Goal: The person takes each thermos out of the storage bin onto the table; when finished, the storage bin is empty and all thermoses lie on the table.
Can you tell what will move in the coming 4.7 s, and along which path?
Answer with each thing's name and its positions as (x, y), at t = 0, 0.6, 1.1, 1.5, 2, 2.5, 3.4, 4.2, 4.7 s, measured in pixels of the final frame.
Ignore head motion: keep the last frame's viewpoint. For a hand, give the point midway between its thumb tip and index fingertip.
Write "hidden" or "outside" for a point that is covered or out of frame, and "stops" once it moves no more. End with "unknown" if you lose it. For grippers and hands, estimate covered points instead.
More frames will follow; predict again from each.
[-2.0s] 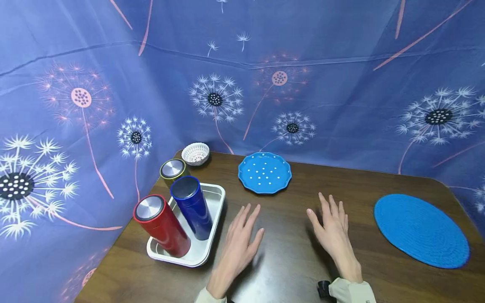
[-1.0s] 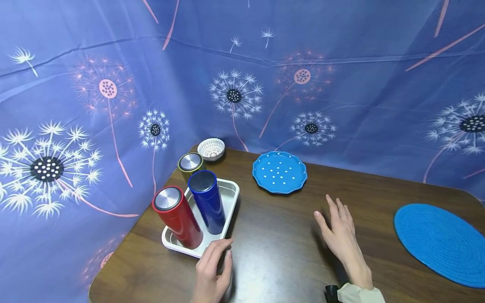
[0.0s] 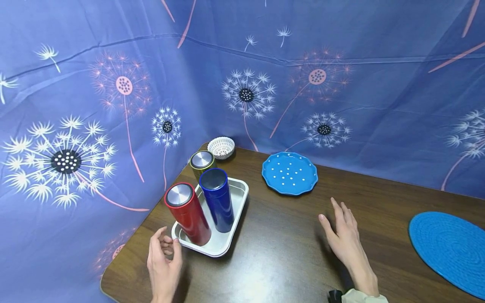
blue thermos: (218, 200) (218, 200) (218, 200) (218, 200) (218, 200) (218, 200) (218, 202) (220, 187) (241, 186)
left hand: (173, 236) (175, 225) (178, 225) stops
right hand: (334, 208) (335, 209) (322, 208) (302, 205) (275, 201) (241, 197) (218, 198) (220, 183) (242, 181)

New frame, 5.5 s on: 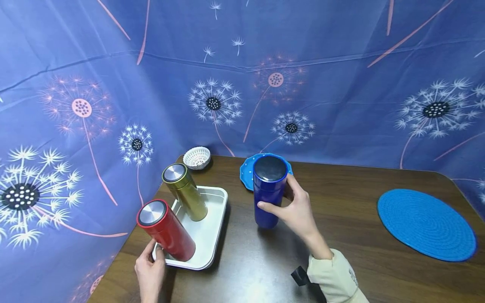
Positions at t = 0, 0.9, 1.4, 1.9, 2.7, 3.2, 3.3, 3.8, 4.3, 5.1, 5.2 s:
blue thermos: (268, 192) (330, 198) (334, 200) stops
right hand: (270, 189) (336, 192) (340, 196) (342, 196) (346, 230) (314, 236) (308, 234) (267, 223) (227, 218) (184, 221) (178, 221)

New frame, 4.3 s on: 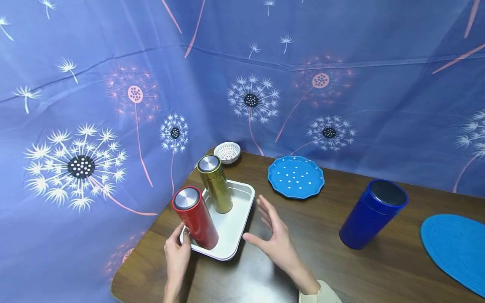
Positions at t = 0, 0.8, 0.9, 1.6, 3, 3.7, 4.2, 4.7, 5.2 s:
red thermos: (196, 218) (196, 218) (196, 218) (196, 220) (206, 206) (240, 200) (270, 200) (299, 203) (316, 206)
right hand: (256, 216) (215, 212) (209, 212) (195, 217) (205, 204) (240, 198) (272, 197) (302, 200) (320, 203)

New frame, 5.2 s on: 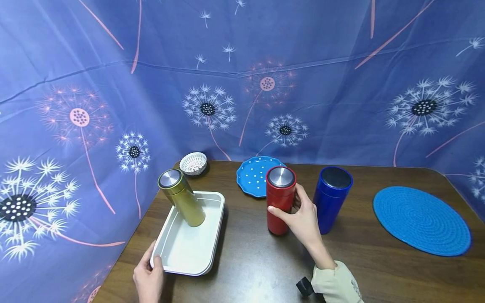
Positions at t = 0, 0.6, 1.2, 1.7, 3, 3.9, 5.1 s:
right hand: (282, 196) (285, 197) (288, 198) (295, 205) (257, 234) (208, 198) (178, 190)

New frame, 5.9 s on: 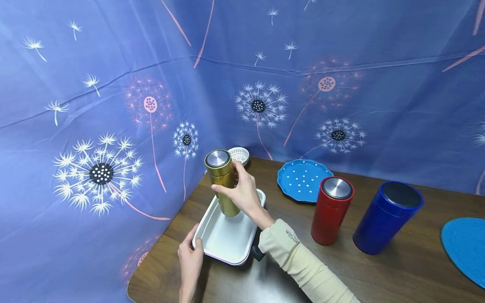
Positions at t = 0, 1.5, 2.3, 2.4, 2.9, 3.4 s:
gold thermos: (224, 183) (267, 180) (286, 195) (287, 198) (288, 203) (289, 202)
right hand: (224, 173) (268, 170) (289, 187) (289, 189) (292, 195) (294, 195)

